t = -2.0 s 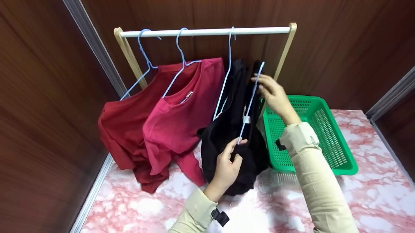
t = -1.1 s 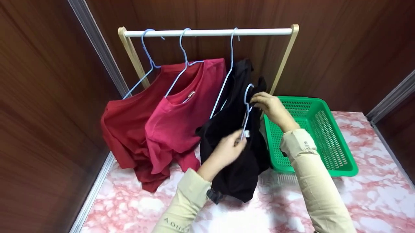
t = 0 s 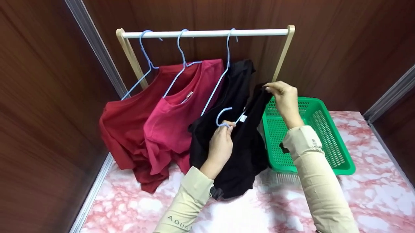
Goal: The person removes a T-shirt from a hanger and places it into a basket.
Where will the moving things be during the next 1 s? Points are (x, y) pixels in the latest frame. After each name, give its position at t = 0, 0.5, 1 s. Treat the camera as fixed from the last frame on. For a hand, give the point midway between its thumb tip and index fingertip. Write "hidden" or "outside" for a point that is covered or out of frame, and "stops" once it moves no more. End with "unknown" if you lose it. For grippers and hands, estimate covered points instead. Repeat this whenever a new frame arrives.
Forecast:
left hand: (237, 124) (233, 131) (228, 132)
right hand: (267, 85) (274, 82) (287, 84)

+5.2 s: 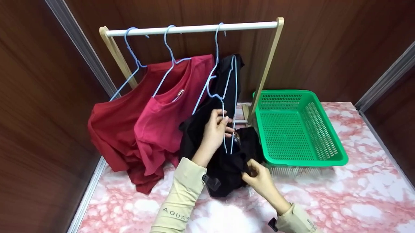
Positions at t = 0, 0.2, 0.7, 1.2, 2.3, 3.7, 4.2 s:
black T-shirt with print: (235, 163) (235, 165) (240, 165) (236, 163) (238, 166) (281, 125) (319, 106)
blue wire hanger: (228, 104) (225, 104) (224, 107) (230, 108) (242, 83) (241, 82) (239, 74)
left hand: (230, 113) (228, 109) (224, 107) (232, 108) (245, 80) (244, 76) (238, 76)
right hand: (250, 171) (252, 175) (262, 166) (244, 156) (249, 155) (311, 109) (360, 85)

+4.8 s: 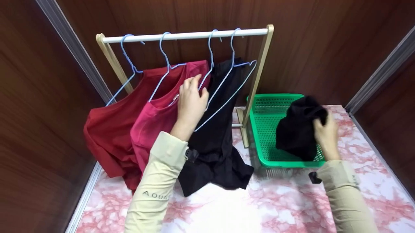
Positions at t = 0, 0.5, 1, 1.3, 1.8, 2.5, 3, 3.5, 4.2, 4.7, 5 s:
black T-shirt with print: (300, 129) (285, 138) (284, 142) (284, 142) (283, 143) (286, 142) stops
plain black T-shirt: (214, 139) (214, 139) (214, 139) (214, 139) (214, 139) (214, 139) (214, 139) (215, 134) (217, 123) (216, 126) (216, 129)
blue wire hanger: (206, 79) (205, 79) (205, 79) (205, 80) (205, 80) (206, 79) (206, 80) (203, 77) (196, 74) (193, 85) (191, 91)
left hand: (207, 80) (200, 85) (202, 87) (203, 87) (204, 88) (205, 89) (205, 88) (203, 86) (196, 88) (195, 99) (192, 105)
right hand: (323, 113) (300, 127) (288, 136) (285, 139) (289, 134) (327, 133) (330, 136) stops

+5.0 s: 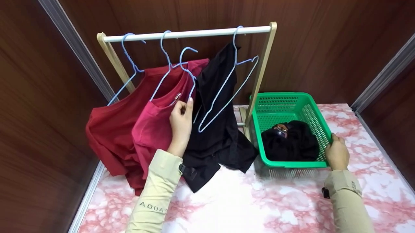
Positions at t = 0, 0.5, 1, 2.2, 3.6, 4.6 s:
plain black T-shirt: (217, 128) (212, 130) (213, 137) (217, 141) (218, 148) (220, 144)
blue wire hanger: (193, 91) (187, 98) (188, 111) (192, 124) (207, 138) (203, 135)
left hand: (193, 104) (190, 106) (191, 117) (192, 129) (205, 143) (208, 132)
right hand: (335, 136) (335, 136) (335, 136) (289, 119) (219, 128) (232, 116)

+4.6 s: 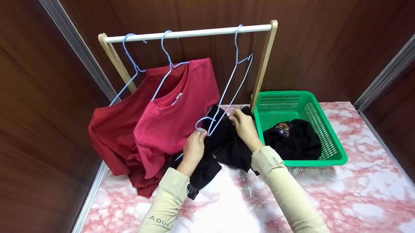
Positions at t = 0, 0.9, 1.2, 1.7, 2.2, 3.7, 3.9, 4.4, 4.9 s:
plain black T-shirt: (222, 144) (221, 142) (222, 142) (222, 142) (223, 141) (214, 154) (217, 156) stops
blue wire hanger: (204, 135) (204, 133) (207, 131) (210, 132) (203, 119) (199, 115) (201, 114) (204, 111) (207, 110)
left hand: (210, 131) (202, 129) (201, 129) (204, 135) (195, 130) (203, 121) (209, 119) (215, 120) (216, 123)
right hand: (234, 115) (263, 112) (270, 113) (267, 113) (266, 116) (223, 135) (214, 146) (217, 151) (219, 154)

